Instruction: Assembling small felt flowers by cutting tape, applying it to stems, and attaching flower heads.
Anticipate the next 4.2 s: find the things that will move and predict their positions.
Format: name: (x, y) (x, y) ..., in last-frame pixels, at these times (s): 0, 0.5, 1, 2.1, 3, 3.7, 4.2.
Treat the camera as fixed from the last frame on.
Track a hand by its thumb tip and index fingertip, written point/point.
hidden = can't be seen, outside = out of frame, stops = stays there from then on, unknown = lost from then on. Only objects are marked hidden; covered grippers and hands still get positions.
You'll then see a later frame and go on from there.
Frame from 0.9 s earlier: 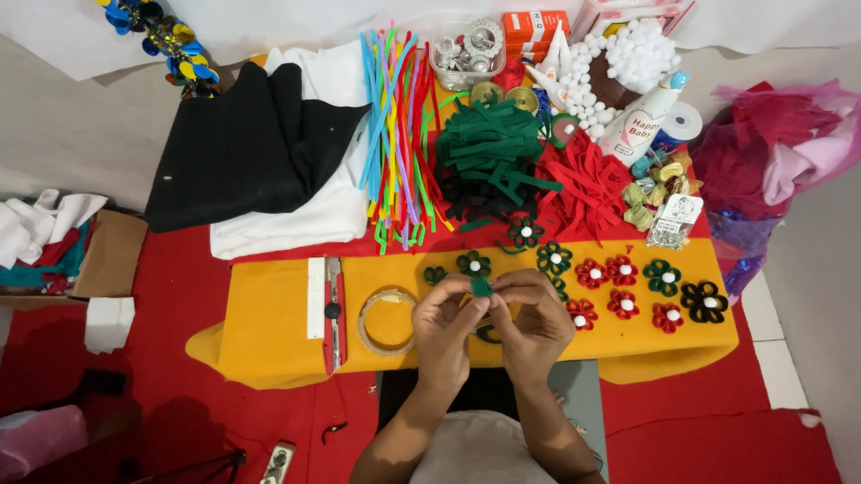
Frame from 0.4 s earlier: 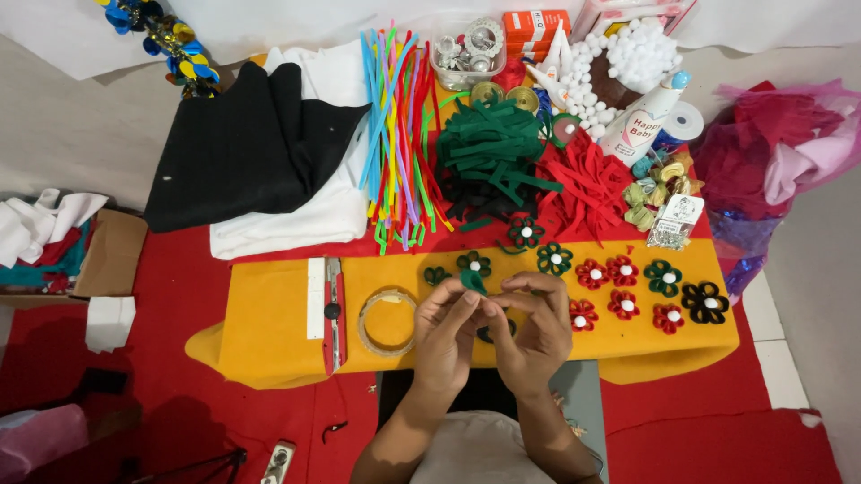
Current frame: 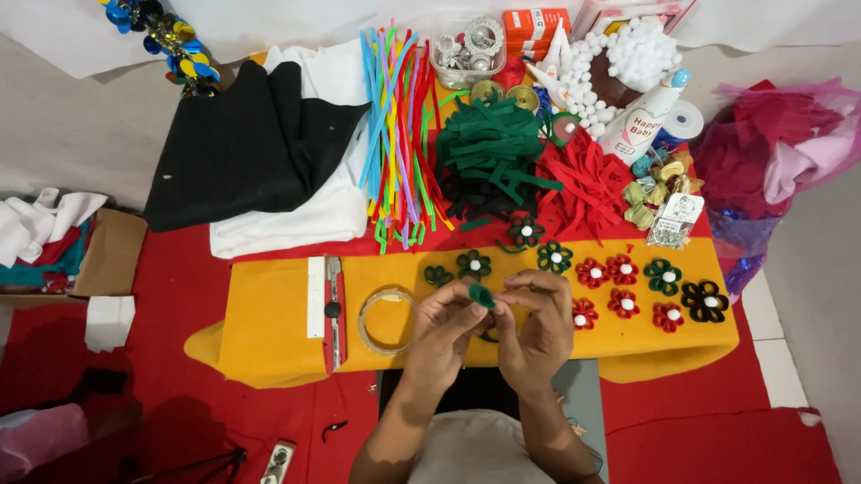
small green felt petal: (480, 294) (492, 329) (495, 337) (485, 308) hidden (431, 298) (434, 292)
left hand: (488, 306)/(485, 303) (501, 341)/(491, 331) (498, 347)/(493, 338) (482, 313)/(478, 311) (453, 285)/(447, 274) (439, 292)/(442, 285) (431, 287)/(431, 289)
right hand: (498, 293)/(495, 296) (500, 315)/(499, 326) (501, 325)/(502, 336) (492, 306)/(487, 299) (472, 293)/(474, 290) (476, 295)/(478, 286) (452, 282)/(452, 280)

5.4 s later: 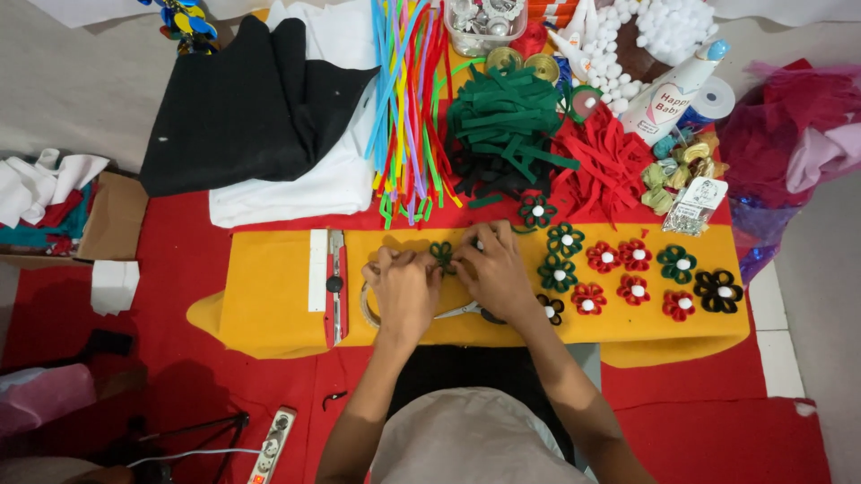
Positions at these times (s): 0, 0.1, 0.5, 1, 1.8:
left hand: (435, 269)/(433, 270) (436, 269)/(432, 271) (437, 267)/(436, 268) (425, 272)/(424, 266) (419, 276)/(421, 266)
right hand: (456, 261)/(460, 261) (454, 263)/(457, 261) (455, 255)/(459, 256) (519, 158)/(509, 142) (501, 172)/(517, 159)

